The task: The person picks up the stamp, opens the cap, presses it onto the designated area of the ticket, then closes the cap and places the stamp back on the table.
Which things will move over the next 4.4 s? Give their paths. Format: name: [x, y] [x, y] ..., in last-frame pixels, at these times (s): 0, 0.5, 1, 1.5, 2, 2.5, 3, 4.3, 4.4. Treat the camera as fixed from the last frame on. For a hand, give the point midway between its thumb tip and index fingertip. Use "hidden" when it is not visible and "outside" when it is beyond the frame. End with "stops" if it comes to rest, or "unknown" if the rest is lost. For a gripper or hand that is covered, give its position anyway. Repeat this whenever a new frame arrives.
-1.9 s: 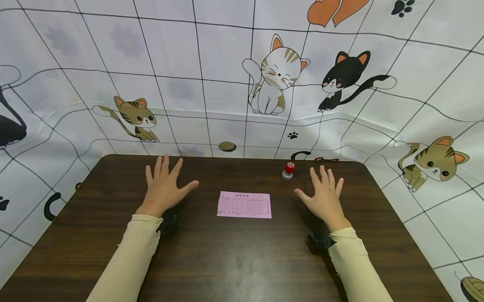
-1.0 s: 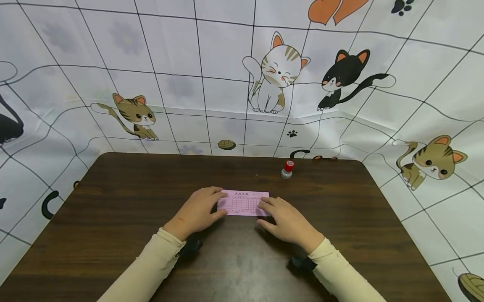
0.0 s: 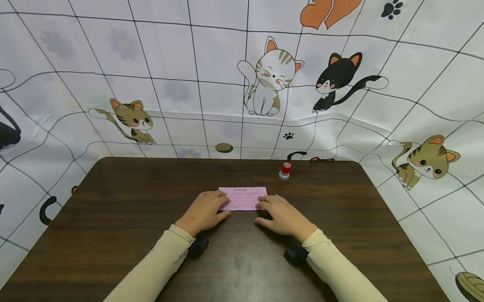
left hand: [228, 207] [222, 194] [217, 183] stops
right hand: [254, 213] [268, 188] [286, 165] [282, 165] [282, 167] [284, 168] [287, 168] [284, 172] [284, 172]

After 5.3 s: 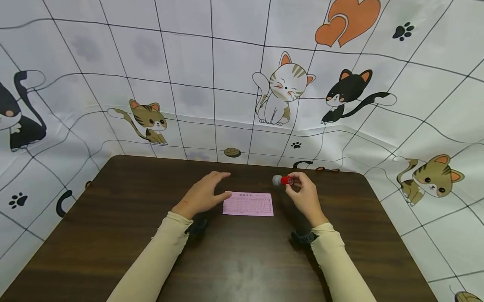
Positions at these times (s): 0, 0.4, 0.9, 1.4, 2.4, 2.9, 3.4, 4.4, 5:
red and grey stamp: [284, 180] [283, 180] [281, 181] [279, 181] [267, 184] [257, 186] [253, 189] [250, 191] [250, 192]
round grey stamp cap: [276, 180] [275, 180] [273, 181] [271, 180] [257, 184] [246, 186] [242, 188] [239, 191] [239, 191]
left hand: [227, 184] [227, 182] [227, 181] [230, 184] [236, 187] [237, 187] [240, 188] [240, 192] [239, 193]
right hand: [284, 181] [284, 182] [283, 181] [281, 182] [268, 185] [259, 187] [255, 188] [253, 191] [250, 192]

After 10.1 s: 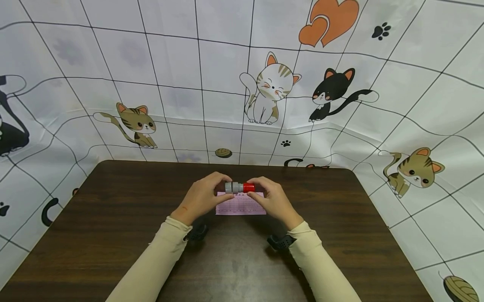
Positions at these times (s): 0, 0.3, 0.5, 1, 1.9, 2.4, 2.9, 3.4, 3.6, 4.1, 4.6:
red and grey stamp: [245, 188] [247, 185] [249, 184] [250, 183] [252, 181] [253, 181] [255, 180] [260, 180] [261, 180] [269, 179] [273, 179]
round grey stamp cap: [228, 187] [226, 185] [225, 183] [223, 180] [218, 178] [217, 178] [216, 178] [211, 178] [210, 178] [208, 180] [205, 182]
left hand: [229, 189] [228, 182] [227, 183] [224, 180] [219, 178] [219, 179] [216, 178] [211, 179] [210, 179] [209, 181] [204, 182]
right hand: [244, 189] [247, 187] [249, 186] [250, 185] [253, 183] [253, 183] [255, 182] [260, 182] [262, 182] [269, 181] [273, 181]

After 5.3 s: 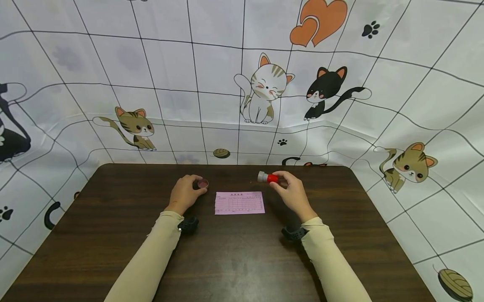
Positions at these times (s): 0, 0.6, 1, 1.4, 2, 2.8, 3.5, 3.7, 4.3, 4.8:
left hand: [201, 184] [204, 179] [217, 182] [223, 191] [226, 201] [227, 204] [227, 205] unknown

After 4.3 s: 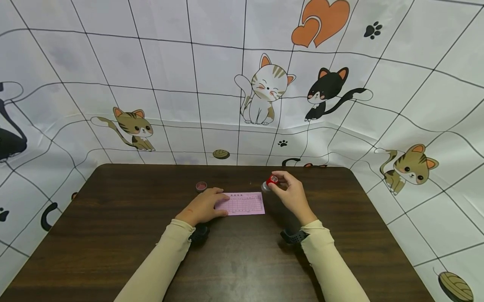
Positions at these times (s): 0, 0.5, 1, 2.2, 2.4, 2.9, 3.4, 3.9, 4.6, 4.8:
red and grey stamp: [270, 183] [269, 184] [268, 184] [253, 197] [253, 197] [256, 198] stops
right hand: [267, 179] [267, 181] [266, 181] [249, 193] [249, 193] [252, 196] stops

